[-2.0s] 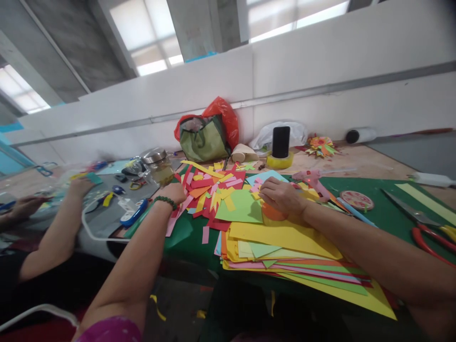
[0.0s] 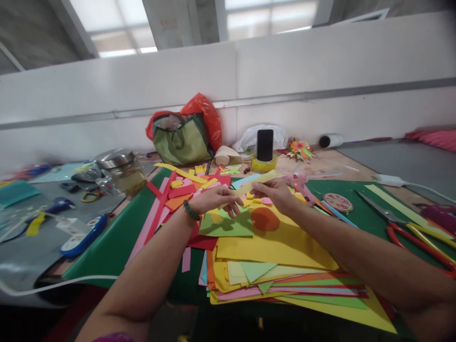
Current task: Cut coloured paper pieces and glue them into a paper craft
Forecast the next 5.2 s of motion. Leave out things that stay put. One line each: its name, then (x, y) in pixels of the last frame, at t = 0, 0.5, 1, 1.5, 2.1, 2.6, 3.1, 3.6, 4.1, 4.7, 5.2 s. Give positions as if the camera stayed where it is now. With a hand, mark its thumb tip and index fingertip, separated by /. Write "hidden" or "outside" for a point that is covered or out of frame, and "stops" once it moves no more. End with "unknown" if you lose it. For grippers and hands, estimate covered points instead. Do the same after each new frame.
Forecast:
pale yellow paper strip: (254, 184) (238, 198) (239, 198) (239, 197) (239, 203) (246, 199) (245, 201) (245, 202) (247, 200) (246, 200) (246, 194)
left hand: (244, 197)/(243, 206) (245, 201)/(241, 207) (243, 202)/(240, 209) (245, 193)/(248, 204) (251, 198)/(252, 201) (253, 198)/(250, 209) (251, 189)/(252, 208) (252, 194)/(251, 209) (255, 201)/(249, 213) (252, 200)/(247, 212) (247, 199)/(242, 207)
right hand: (250, 185)/(251, 189) (251, 184)/(254, 189) (251, 187)/(253, 189) (250, 186)/(256, 191) (245, 194)/(246, 187) (252, 187)/(253, 176) (248, 192)/(252, 180) (247, 192)/(252, 180) (249, 192)/(251, 181) (249, 191)/(255, 183) (261, 169)/(268, 169)

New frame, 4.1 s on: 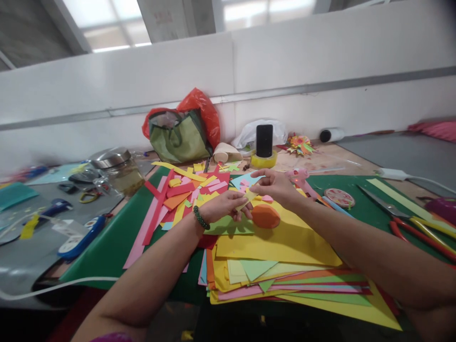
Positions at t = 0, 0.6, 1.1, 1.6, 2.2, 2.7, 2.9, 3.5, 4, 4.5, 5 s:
yellow utility knife: hidden hidden (304, 205) (304, 205) (304, 205) (304, 205) (304, 205) (307, 205) (312, 221) (303, 222) (303, 212)
right hand: (248, 189)/(251, 178) (249, 188)/(255, 180) (260, 165)/(267, 165) (402, 200)/(402, 212) (367, 205)/(361, 208) (411, 224)/(409, 228) (421, 232)/(414, 226) (338, 220)/(324, 206) (330, 245)/(322, 235) (318, 245)/(312, 233) (316, 235)/(313, 223)

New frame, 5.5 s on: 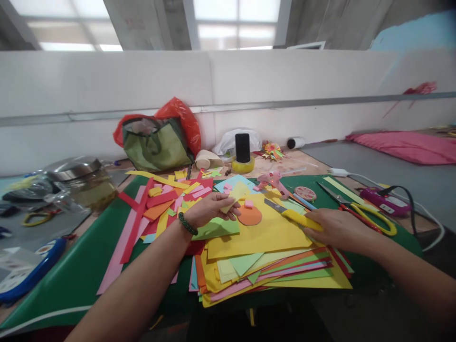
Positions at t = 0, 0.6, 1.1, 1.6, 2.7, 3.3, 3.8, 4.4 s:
pale yellow paper strip: (232, 199) (232, 188) (219, 198) (228, 200) (235, 206) (236, 201) stops
left hand: (239, 199)/(238, 208) (233, 192)/(231, 201) (220, 203)/(213, 211) (234, 200)/(226, 208) (242, 205)/(233, 213) (243, 206)/(236, 211) (242, 200)/(240, 207) (242, 203)/(236, 206)

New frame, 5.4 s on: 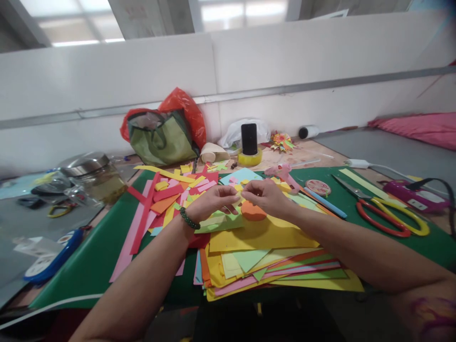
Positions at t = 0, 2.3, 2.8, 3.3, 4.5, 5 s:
pale yellow paper strip: (239, 196) (260, 225) (260, 226) (260, 225) (252, 195) (252, 191)
pink hot glue gun: (281, 174) hidden hidden (293, 213) (297, 179) (301, 177)
left hand: (244, 199)/(237, 200) (255, 227)/(252, 227) (254, 227)/(257, 231) (256, 228)/(257, 232) (254, 199)/(245, 187) (259, 201)/(239, 196)

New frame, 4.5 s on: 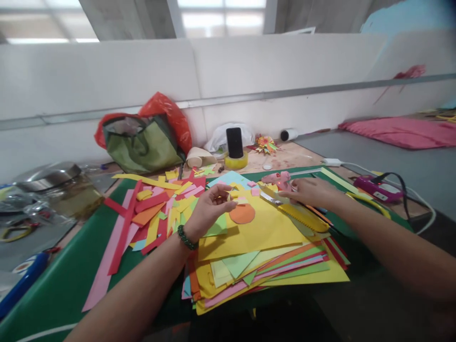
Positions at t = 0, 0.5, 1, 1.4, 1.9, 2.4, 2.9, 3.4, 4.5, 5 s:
pale yellow paper strip: (238, 199) (238, 195) (233, 190) (234, 191) (232, 192) (233, 191) (231, 198) (232, 199) (224, 192) (211, 201)
left hand: (240, 203)/(232, 192) (245, 204)/(225, 201) (233, 194)/(224, 191) (233, 196)/(228, 197) (232, 196)/(227, 199) (234, 197)/(228, 191) (233, 195)/(232, 198) (233, 195)/(233, 198) (177, 172)/(177, 172) (175, 171)/(174, 173)
right hand: (278, 193)/(301, 198) (237, 192)/(245, 196) (238, 187)/(240, 191) (239, 188)/(238, 193) (240, 188)/(237, 194) (232, 198)/(236, 196) (230, 195)/(238, 199) (231, 195)/(238, 197) (225, 189)/(229, 191) (214, 203)/(212, 204)

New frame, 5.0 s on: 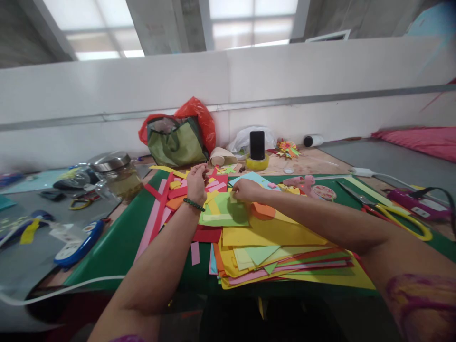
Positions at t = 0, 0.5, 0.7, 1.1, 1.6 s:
left hand: (207, 165)/(205, 167) (185, 163)/(183, 163) (188, 159)/(189, 163) (279, 309)/(289, 319) (263, 216)/(266, 236)
right hand: (237, 198)/(234, 199) (255, 221)/(276, 230) (276, 243)/(295, 254) (288, 264)/(264, 235) (289, 277)/(268, 261)

